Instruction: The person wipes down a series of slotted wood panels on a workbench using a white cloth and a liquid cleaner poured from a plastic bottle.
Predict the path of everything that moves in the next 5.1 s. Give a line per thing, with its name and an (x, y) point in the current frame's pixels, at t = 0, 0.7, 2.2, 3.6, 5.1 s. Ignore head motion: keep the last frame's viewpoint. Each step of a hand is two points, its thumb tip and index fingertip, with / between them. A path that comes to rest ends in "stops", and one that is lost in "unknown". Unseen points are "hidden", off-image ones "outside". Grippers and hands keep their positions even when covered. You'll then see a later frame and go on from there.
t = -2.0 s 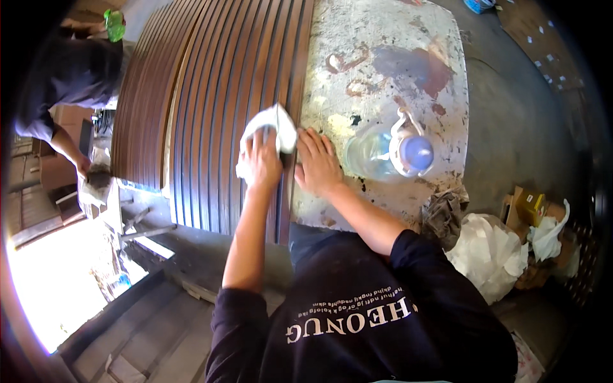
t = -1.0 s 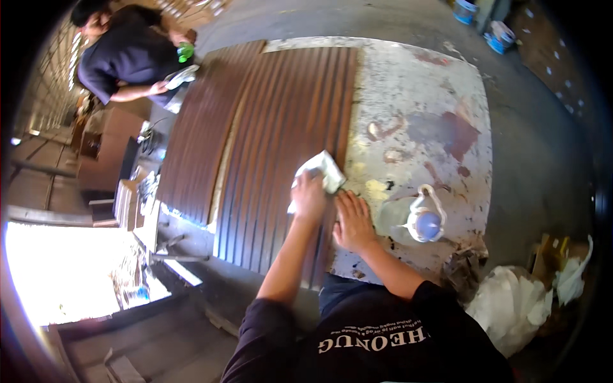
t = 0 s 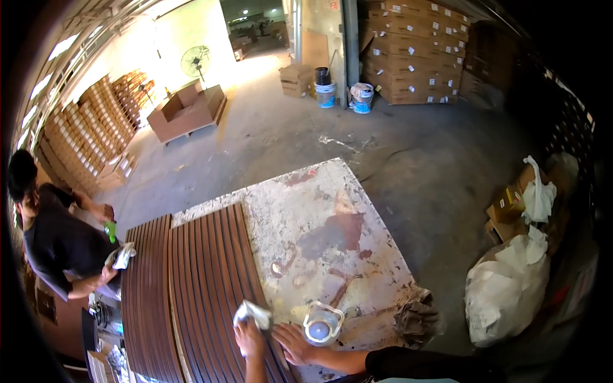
white cleaning cloth: (253, 315) (251, 312) (252, 319) outside (280, 380)
left hand: (255, 328)/(251, 319) (257, 327)/(249, 315) (258, 329)/(253, 317) outside outside/(283, 380)

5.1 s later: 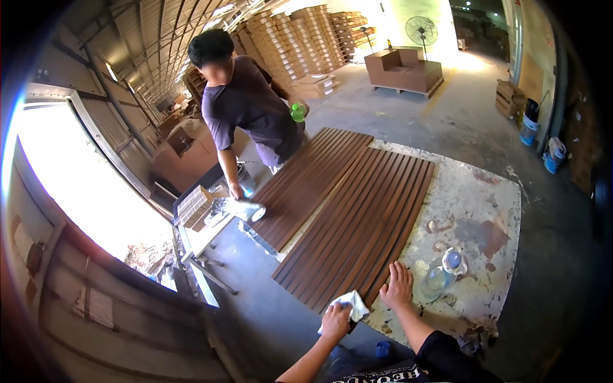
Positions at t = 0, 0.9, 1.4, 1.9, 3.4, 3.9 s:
white cleaning cloth: (350, 305) (356, 300) (356, 297) (355, 300) (353, 297) (341, 289)
left hand: (345, 318)/(351, 307) (352, 314)/(357, 303) (347, 313)/(353, 298) (346, 315)/(353, 301) (348, 311)/(350, 298) (335, 299)/(335, 291)
right hand: (387, 285)/(394, 264) (391, 284)/(397, 263) (384, 297)/(389, 280) (383, 300)/(389, 286) (386, 373)/(386, 372) outside

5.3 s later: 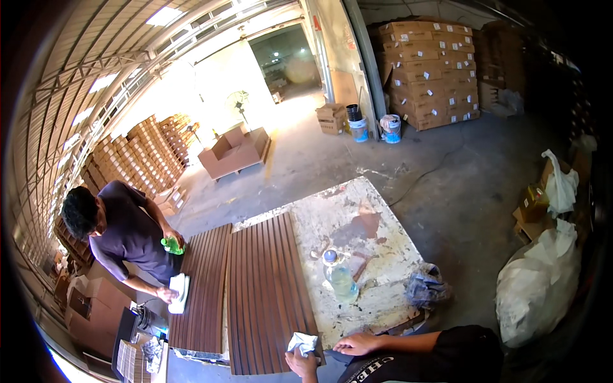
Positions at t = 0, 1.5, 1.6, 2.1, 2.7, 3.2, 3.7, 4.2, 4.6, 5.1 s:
white cleaning cloth: (303, 345) hidden hidden (309, 350) (312, 355) (317, 364) (311, 355) (308, 328) (308, 324) (305, 345)
left hand: (308, 353)/(300, 347) (322, 334)/(312, 322) (323, 335)/(313, 324) (312, 356)/(304, 351) (319, 368)/(311, 356) (324, 367)/(313, 364) (319, 365)/(312, 357) (315, 336)/(308, 326) (315, 334)/(308, 324) (313, 355)/(304, 344)
right hand: (342, 352)/(336, 349) (350, 351)/(354, 347) (353, 352)/(356, 347) (354, 350)/(356, 346) (308, 309)/(302, 297) (310, 317)/(303, 305) (309, 315)/(303, 300) (314, 313)/(309, 299) (313, 310)/(309, 297) (307, 314)/(301, 299)

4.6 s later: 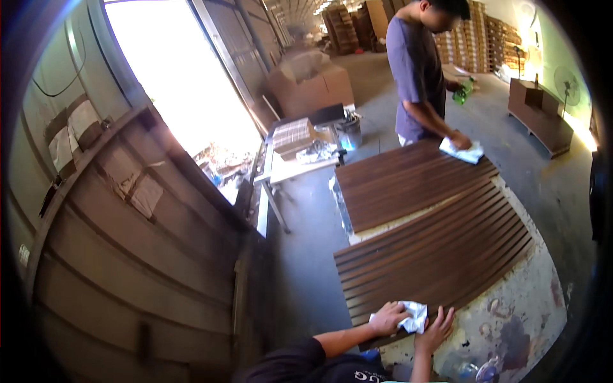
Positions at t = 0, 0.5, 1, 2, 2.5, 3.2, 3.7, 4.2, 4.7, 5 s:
white cleaning cloth: (411, 316) (385, 318) (418, 308) (392, 314) (402, 323) (395, 320) (394, 300) (417, 306) (411, 311) (410, 309)
clear plastic bottle with blue cap: (477, 372) (477, 372) (477, 372) (477, 372) (477, 372) (468, 368) (475, 354) (434, 345) stops
left hand: (399, 325)/(411, 316) (373, 328)/(386, 319) (401, 316)/(417, 308) (379, 321)/(393, 314) (394, 337)/(400, 329) (378, 326)/(394, 318) (393, 304)/(400, 300) (412, 310)/(423, 308) (404, 321)/(416, 316) (402, 319)/(411, 318)
right hand: (428, 318)/(443, 309) (423, 314)/(441, 304) (404, 350)/(420, 337) outside (222, 345)/(209, 277) (450, 374)/(488, 354) (465, 354)/(500, 350) (429, 359)/(444, 330) (433, 362)/(445, 333) (436, 363)/(446, 333)

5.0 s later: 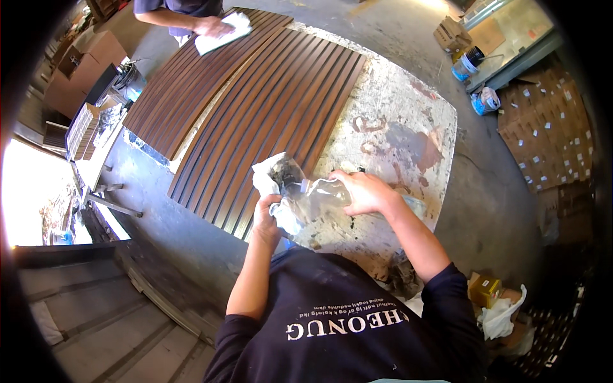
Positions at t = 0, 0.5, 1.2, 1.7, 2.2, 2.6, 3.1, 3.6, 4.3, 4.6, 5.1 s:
white cleaning cloth: (277, 182) (277, 164) (289, 174) (284, 176) (293, 158) (309, 125) (305, 132) (295, 148) (298, 161) (311, 141) (308, 151)
clear plastic bottle with blue cap: (337, 196) (336, 184) (406, 146) (406, 151) stops
left hand: (278, 197)/(286, 190) (270, 178)/(282, 172) (285, 195)/(287, 172) (280, 197)/(282, 177) (286, 177)/(294, 156) (302, 143)/(308, 128) (294, 149)/(305, 132) (283, 157)/(292, 144) (291, 176)/(300, 163) (307, 156)/(315, 140) (302, 163)/(308, 152)
right hand: (350, 209)/(333, 177) (346, 202)/(334, 165) (384, 148)/(419, 133) (314, 167)/(321, 148) (324, 153)/(331, 134) (323, 152)/(330, 134) (324, 153)/(330, 134) (326, 153)/(332, 135) (325, 153)/(331, 134) (338, 154)/(350, 131) (336, 155)/(346, 131)

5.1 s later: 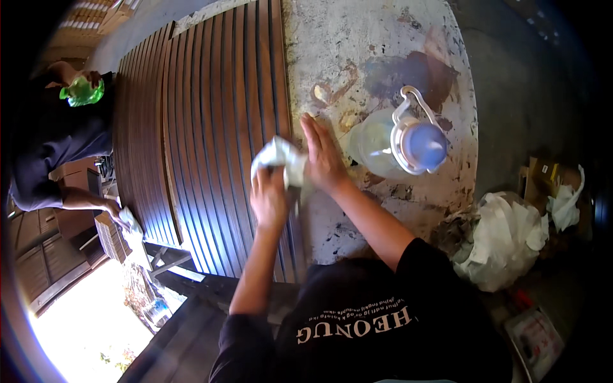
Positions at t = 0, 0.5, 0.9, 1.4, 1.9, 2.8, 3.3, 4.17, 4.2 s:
white cleaning cloth: (281, 162) (283, 163) (265, 146) (294, 208) (282, 217) (269, 202) (285, 201) (224, 149) (219, 145)
clear plastic bottle with blue cap: (391, 144) (391, 144) (391, 144) (391, 144) (391, 144) (337, 196) (346, 196) (341, 138) (340, 127)
left hand: (283, 180)/(282, 163) (290, 183)/(286, 166) (275, 162)/(268, 149) (305, 223)/(301, 208) (274, 226)/(279, 197) (282, 217)/(276, 194) (295, 211)/(292, 191) (231, 161)/(231, 140) (224, 155)/(223, 134)
right hand: (314, 149)/(305, 119) (314, 146)/(310, 113) (291, 154)/(293, 126) (311, 165)/(297, 144) (401, 190)/(423, 98) (362, 212)/(321, 174) (366, 214)/(326, 179) (343, 172)/(317, 111) (342, 165)/(321, 97)

